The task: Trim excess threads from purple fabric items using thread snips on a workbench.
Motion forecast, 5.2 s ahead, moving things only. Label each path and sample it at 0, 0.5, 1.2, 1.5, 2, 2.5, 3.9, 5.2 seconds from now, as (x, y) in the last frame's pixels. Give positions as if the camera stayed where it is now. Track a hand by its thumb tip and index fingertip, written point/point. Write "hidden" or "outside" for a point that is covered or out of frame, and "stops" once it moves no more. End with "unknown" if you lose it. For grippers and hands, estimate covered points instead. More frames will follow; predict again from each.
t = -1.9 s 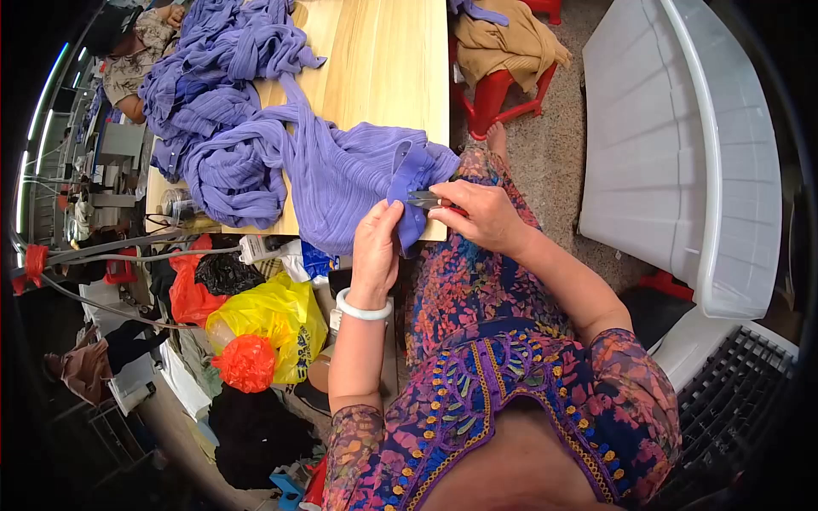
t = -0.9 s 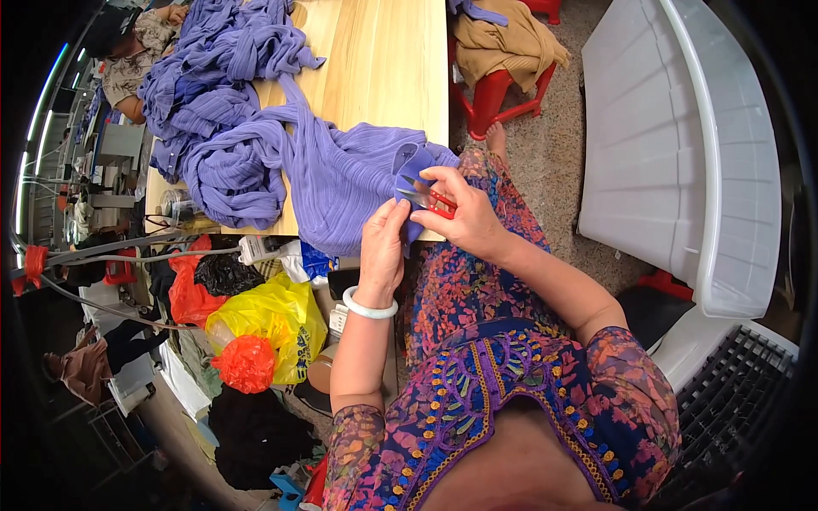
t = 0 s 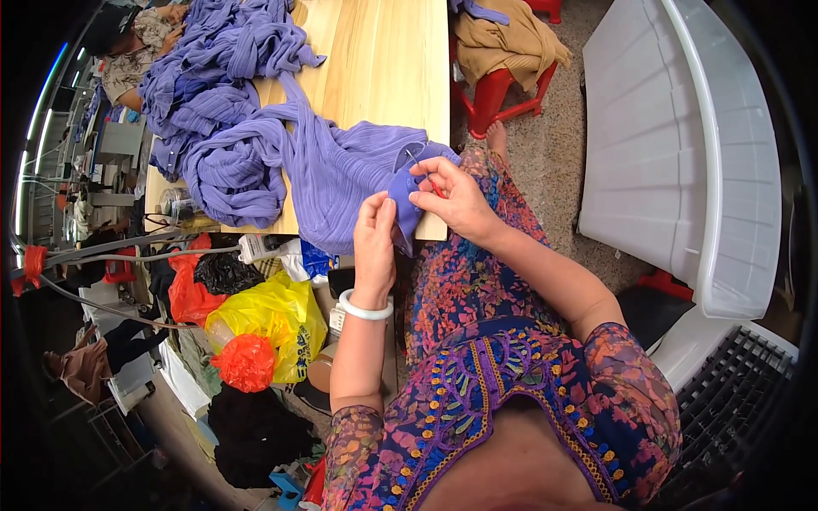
red-handled thread snips: (428, 179) (433, 167) (433, 198) (431, 198) (434, 197) (425, 180) (423, 172) (428, 220)
left hand: (390, 200)/(396, 193) (397, 207)/(412, 201) (398, 200)/(412, 193) (399, 200)/(411, 195) (399, 199)/(411, 194) (396, 204)/(401, 198) (391, 207)/(396, 198) (374, 201)/(371, 198)
right hand: (412, 198)/(413, 174) (417, 178)/(420, 162) (431, 213)/(436, 187) (430, 212)/(435, 188) (431, 206)/(437, 184) (412, 199)/(413, 170) (412, 197)/(409, 170) (425, 234)/(427, 206)

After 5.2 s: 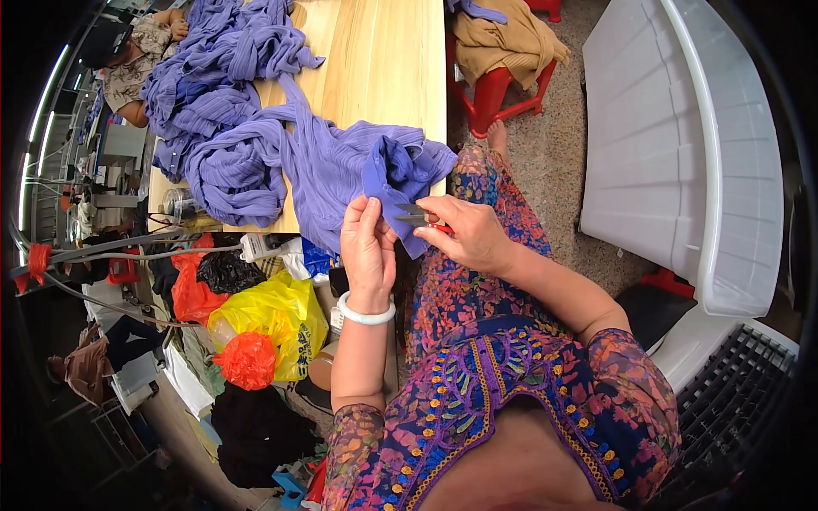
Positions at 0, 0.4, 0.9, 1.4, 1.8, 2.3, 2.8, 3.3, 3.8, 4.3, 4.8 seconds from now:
red-handled thread snips: (426, 218) (427, 215) (432, 207) (432, 195) (412, 189) (404, 173) (423, 193) (423, 214) (419, 212) (434, 199) (425, 202)
left hand: (373, 200)/(370, 197) (369, 201)/(368, 199) (372, 202)/(371, 199) (374, 198)/(376, 193) (380, 200)/(382, 195) (394, 222)/(394, 214) (375, 213)/(381, 209) (376, 211)/(383, 207) (377, 211)/(381, 211) (375, 212)/(379, 210) (366, 205)/(369, 201)
right hand: (423, 232)/(425, 205) (424, 227)/(426, 204) (428, 219)/(432, 197) (427, 213)/(432, 187) (403, 208)/(402, 182) (388, 191)/(391, 170) (418, 205)/(419, 180) (419, 226)/(420, 200) (419, 225)/(421, 201) (427, 211)/(429, 192) (418, 217)/(418, 194)

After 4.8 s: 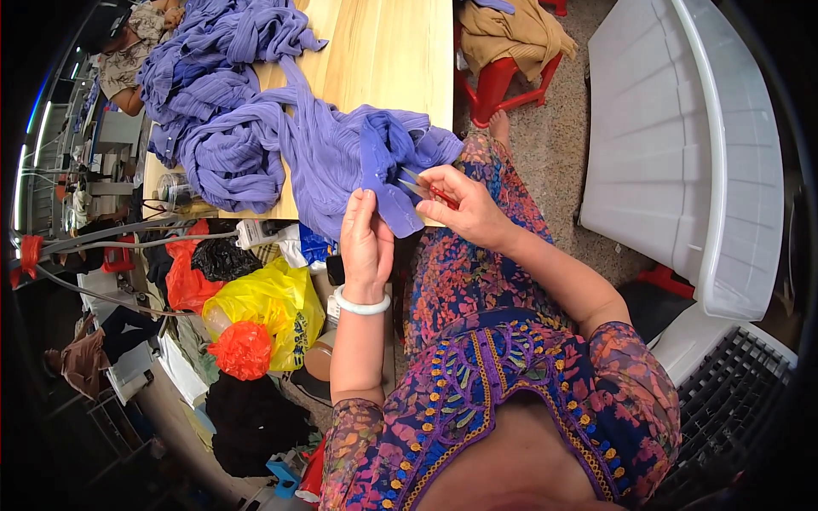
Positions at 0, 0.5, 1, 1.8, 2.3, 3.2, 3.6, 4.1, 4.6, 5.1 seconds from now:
red-handled thread snips: (429, 190) (412, 183) (410, 171) (428, 214) (425, 217) (423, 208) (421, 208) (435, 187) (446, 152) (432, 129)
left hand: (368, 192)/(371, 188) (378, 196)/(385, 190) (400, 216)/(398, 209) (378, 213)/(378, 206) (376, 215)/(376, 209) (384, 218)/(386, 213) (383, 220)/(388, 213) (386, 225)/(390, 218) (411, 241)/(408, 237) (244, 276)/(242, 269)
right hand: (422, 205)/(422, 182) (403, 199)/(404, 169) (399, 189)/(400, 163) (427, 230)/(425, 204) (425, 233)/(422, 209) (420, 222)/(419, 198) (417, 222)/(417, 199) (428, 202)/(431, 183) (424, 156)/(433, 132) (422, 142)/(429, 121)

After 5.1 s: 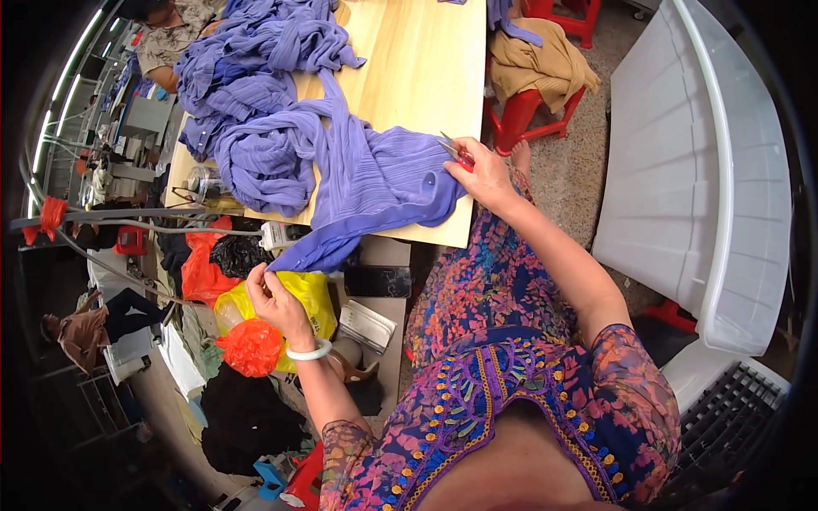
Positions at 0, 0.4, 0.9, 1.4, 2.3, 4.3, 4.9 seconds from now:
red-handled thread snips: (459, 155) (464, 130) (357, 99) (411, 19) hidden hidden hidden
purple ribbed garment: (377, 183) (369, 196) (353, 188) (380, 146) outside (522, 75) (568, 131)
left hand: (266, 274)/(264, 266) (221, 257)/(217, 247) (318, 113)/(320, 105) (329, 195)/(328, 196) unknown
right hand: (449, 166)/(457, 147) (454, 141)/(460, 130) (335, 126)/(334, 91) (384, 44)/(383, 43) unknown

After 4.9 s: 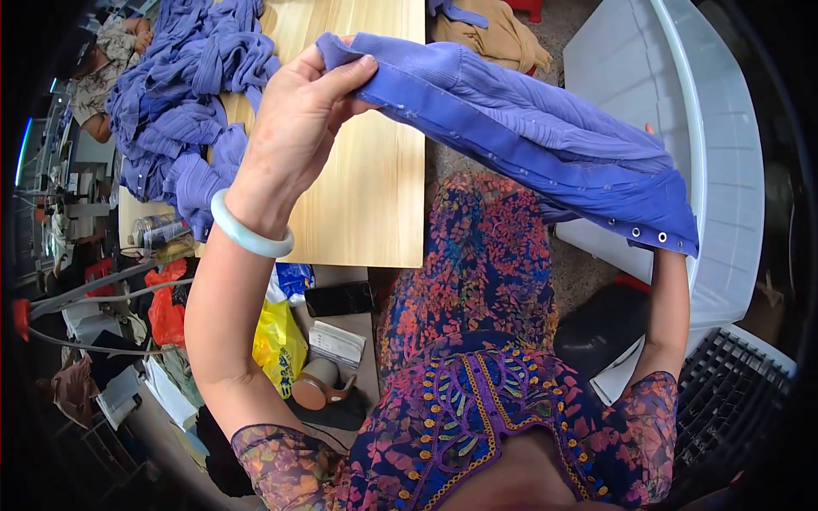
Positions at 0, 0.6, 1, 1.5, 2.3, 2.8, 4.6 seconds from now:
purple ribbed garment: (524, 134) (528, 145) (528, 130) (509, 79) outside (385, 6) outside
left hand: (370, 58)/(376, 50) (342, 82)/(349, 72) (353, 63)/(358, 55) (364, 3)/(367, 2) (197, 21)/(200, 16) (213, 34)/(214, 31) (326, 68)/(324, 70)
right hand: (615, 191)/(611, 157) (637, 157)/(640, 119) (628, 139)/(630, 109) (615, 111)/(617, 91) outside outside (374, 35)/(356, 31)

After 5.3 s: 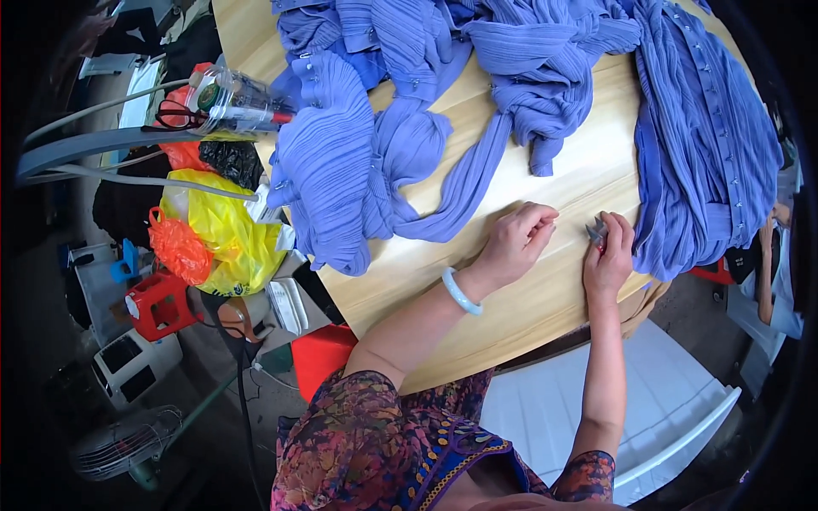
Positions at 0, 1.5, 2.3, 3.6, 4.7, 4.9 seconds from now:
red-handled thread snips: (598, 234) (556, 292) outside outside (450, 374) (475, 374)
purple ribbed garment: (345, 166) (345, 166) (360, 177) (382, 208) (378, 295) (388, 283)
left hand: (551, 227)/(553, 216) (317, 211)/(296, 192) (345, 135)/(348, 118) (368, 222)/(389, 227) (419, 343)/(435, 345) (423, 332)/(436, 332)
right hand: (606, 237)/(608, 215) (556, 299)/(566, 288) outside outside (427, 366)/(452, 357) (443, 365)/(463, 355)

